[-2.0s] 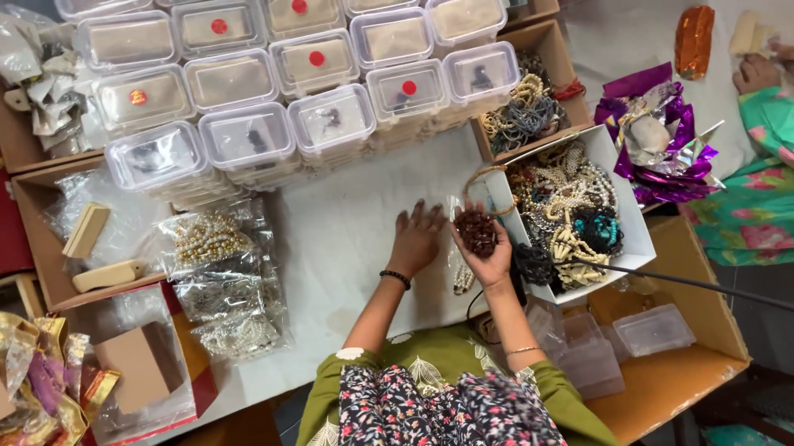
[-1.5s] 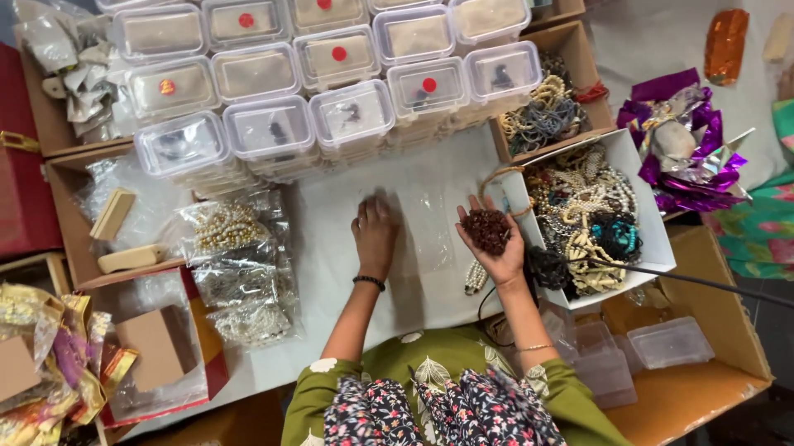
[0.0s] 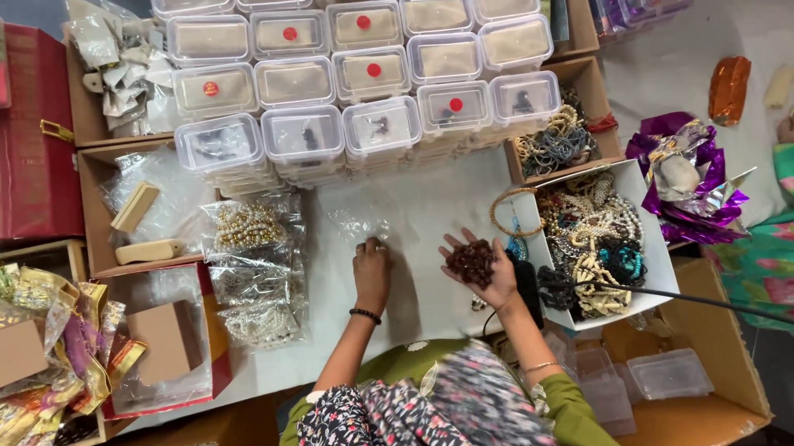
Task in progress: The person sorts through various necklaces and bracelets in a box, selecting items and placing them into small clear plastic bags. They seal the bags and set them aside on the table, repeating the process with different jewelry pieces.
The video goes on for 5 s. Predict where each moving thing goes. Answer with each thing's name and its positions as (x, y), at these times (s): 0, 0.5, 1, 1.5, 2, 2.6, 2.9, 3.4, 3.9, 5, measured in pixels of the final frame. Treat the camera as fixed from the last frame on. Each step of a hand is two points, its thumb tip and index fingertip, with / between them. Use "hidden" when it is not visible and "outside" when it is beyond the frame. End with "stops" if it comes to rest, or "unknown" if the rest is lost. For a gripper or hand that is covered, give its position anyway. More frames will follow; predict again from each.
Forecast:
dark red bead necklace: (471, 263) (448, 257) (422, 251) (407, 247) (397, 236) (386, 234) (376, 230) (363, 239) (368, 238) (396, 259)
small clear plastic bag: (361, 230) (364, 218) (371, 232) (380, 225) (362, 226) (364, 228) (370, 234) (351, 236) (359, 253) (407, 288)
left hand: (389, 262)/(386, 254) (392, 253)/(391, 235) (392, 240)/(393, 238) (393, 238)/(392, 232) (392, 238)/(389, 232) (373, 266)/(381, 271) (361, 245)/(370, 253) (336, 263)/(346, 270) (362, 239)/(364, 243) (388, 272)/(398, 270)
right hand: (497, 234)/(459, 230) (466, 239)/(448, 228) (429, 232)/(410, 231) (413, 228)/(402, 231) (414, 231)/(403, 233) (417, 236)/(429, 221) (423, 203)/(422, 194) (369, 272)/(388, 250) (389, 245)/(392, 242) (424, 286)/(424, 282)

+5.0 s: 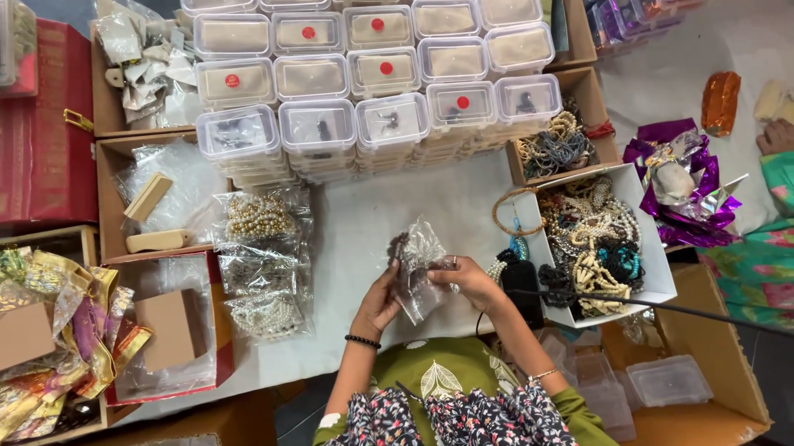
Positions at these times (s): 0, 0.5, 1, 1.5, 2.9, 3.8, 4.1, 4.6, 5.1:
dark red bead necklace: (402, 250) (402, 253) (408, 207) (412, 228) (411, 195) (394, 211) stops
small clear plastic bag: (417, 268) (404, 265) (406, 222) (411, 242) (406, 210) (398, 227) (397, 228) (395, 220) (393, 216)
left hand: (394, 262)/(403, 262) (392, 265)/(395, 270) (381, 236)/(382, 237) (390, 223)/(407, 239) (386, 195)/(390, 216) (377, 239)/(375, 242) (358, 255)/(368, 233) (372, 252)/(378, 241) (367, 225)/(360, 224)
right hand: (430, 276)/(429, 273) (450, 246)/(436, 262) (427, 220)/(427, 224) (426, 225)/(427, 228) (440, 199)/(434, 196) (428, 229)/(426, 218) (441, 242)/(421, 231) (430, 239)/(425, 236) (419, 209)/(422, 206)

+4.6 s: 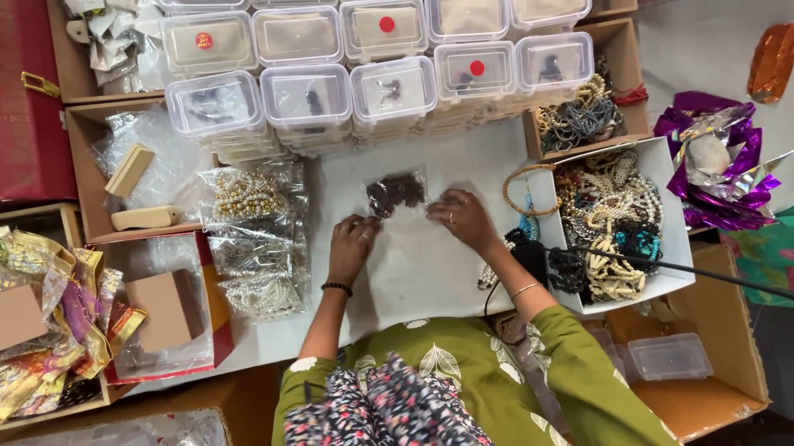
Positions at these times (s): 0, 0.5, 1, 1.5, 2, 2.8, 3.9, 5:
dark red bead necklace: (396, 193) (396, 193) (387, 225) (263, 243) (255, 225) (262, 229) stops
small clear plastic bag: (397, 198) (396, 194) (387, 225) (262, 241) (256, 225) (263, 228) stops
pearl and gold bead necklace: hidden hidden hidden hidden hidden hidden (632, 210) (628, 170)
small clear plastic bag: hidden hidden hidden hidden hidden (112, 141) (411, 189) (411, 179)
left hand: (372, 235)/(379, 223) (367, 205)/(360, 204) (361, 237)/(365, 225) (214, 232)/(214, 233) (198, 198)/(193, 203) (126, 154)/(129, 162) (444, 241)/(428, 200) (419, 231)/(420, 223)
right hand: (435, 221)/(429, 218) (423, 189)/(427, 185) (412, 214)/(406, 209) (288, 222)/(287, 220) (288, 198)/(290, 201) (421, 201)/(414, 198) (631, 221)/(640, 203) (664, 162)/(654, 165)

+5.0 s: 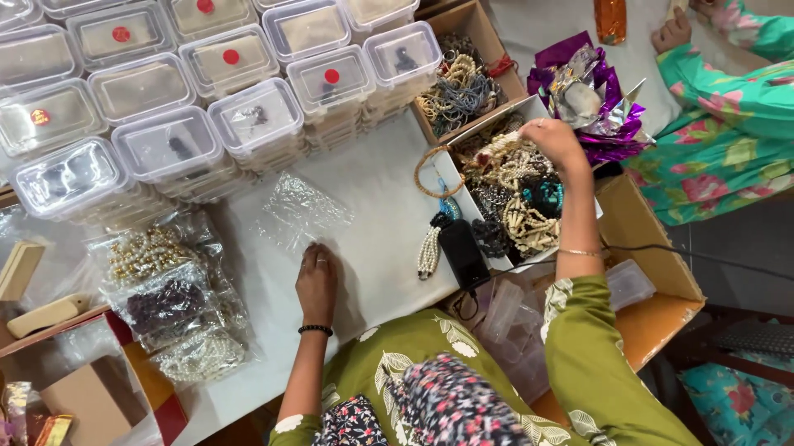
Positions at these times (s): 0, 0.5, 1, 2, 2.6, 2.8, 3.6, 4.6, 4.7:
pearl and gold bead necklace: (499, 146) (544, 98) (351, 222) (407, 219) (404, 231) (398, 237) (399, 236) (334, 236) (334, 231)
left hand: (326, 259)/(325, 251) (339, 249)/(331, 243) (331, 204)/(349, 199) (364, 151)/(368, 124) (357, 259)/(331, 240) (345, 248)/(336, 236) (336, 249)/(338, 242) (324, 239)/(323, 234) (328, 239)/(327, 237)
right hand: (523, 131)/(518, 136) (585, 77)/(565, 85) (369, 189)/(363, 182) (414, 197)/(399, 188) (409, 213)/(394, 206) (405, 219)/(390, 210) (402, 220)/(387, 213) (357, 269)/(345, 243) (353, 262)/(344, 235)

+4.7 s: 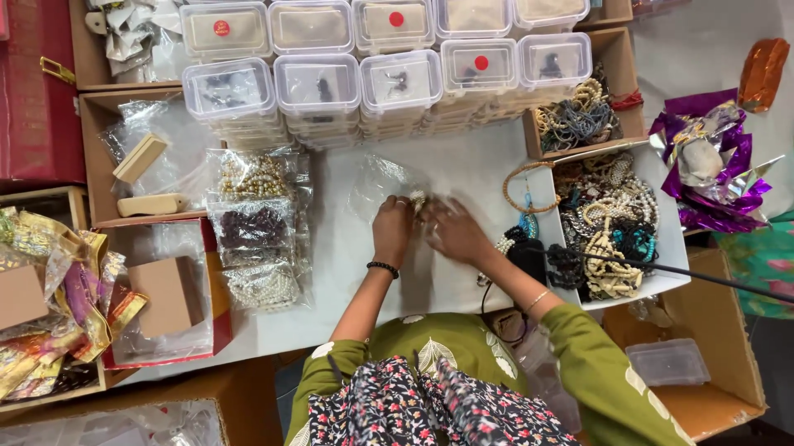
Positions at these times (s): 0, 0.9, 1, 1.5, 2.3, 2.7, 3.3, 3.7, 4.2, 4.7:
pearl and gold bead necklace: (417, 202) (399, 202) (395, 199) (395, 193) (379, 187) (368, 208) (406, 208) (404, 174) (401, 196) (400, 196)
small clear plastic bag: (386, 185) (397, 185) (393, 183) (392, 183) (378, 188) (369, 208) (407, 202) (407, 189) (408, 213) (400, 195)
left hand: (410, 207)/(408, 205) (386, 220)/(390, 222) (389, 218)/(389, 225) (388, 221)/(390, 224) (356, 224)/(352, 213) (383, 237)/(357, 191) (391, 207)/(380, 186) (381, 191)/(381, 185) (374, 235)/(386, 222) (378, 211)/(377, 224)
right hand: (425, 237)/(424, 209) (405, 250)/(406, 218) (405, 247)/(407, 218) (407, 251)/(414, 212) (411, 200)/(411, 196) (396, 198)/(387, 195) (432, 200)/(431, 193) (438, 181)/(433, 177) (440, 220)/(431, 216) (428, 201)/(430, 193)

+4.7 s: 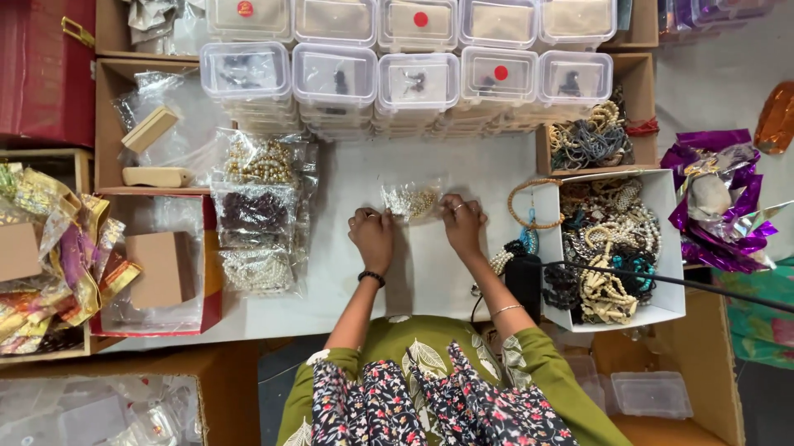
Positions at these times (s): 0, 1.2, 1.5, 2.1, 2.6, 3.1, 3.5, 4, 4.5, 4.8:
pearl and gold bead necklace: (412, 201) (274, 167) (256, 150) (249, 143) stops
small clear plastic bag: (412, 199) (272, 165) (254, 150) (250, 144) stops
small clear plastic bag: hidden hidden hidden hidden (140, 107) (224, 134) (411, 199) stops
white bead necklace: hidden hidden hidden hidden hidden hidden hidden hidden (645, 237) (701, 256)
left hand: (388, 212)/(385, 225) (325, 295)/(337, 313) (268, 299)/(282, 314) (198, 125)/(187, 115) (159, 118)/(151, 124) (265, 174)/(262, 170) (407, 239)/(412, 219) stops
right hand: (440, 209)/(442, 201) (309, 151)/(310, 165) (279, 128)/(294, 143) (419, 220)/(410, 225) (417, 222)/(410, 229) (413, 227)/(406, 230) (574, 199)/(573, 192) (615, 239)/(609, 231) (657, 245)/(666, 245) (768, 239)/(758, 241)

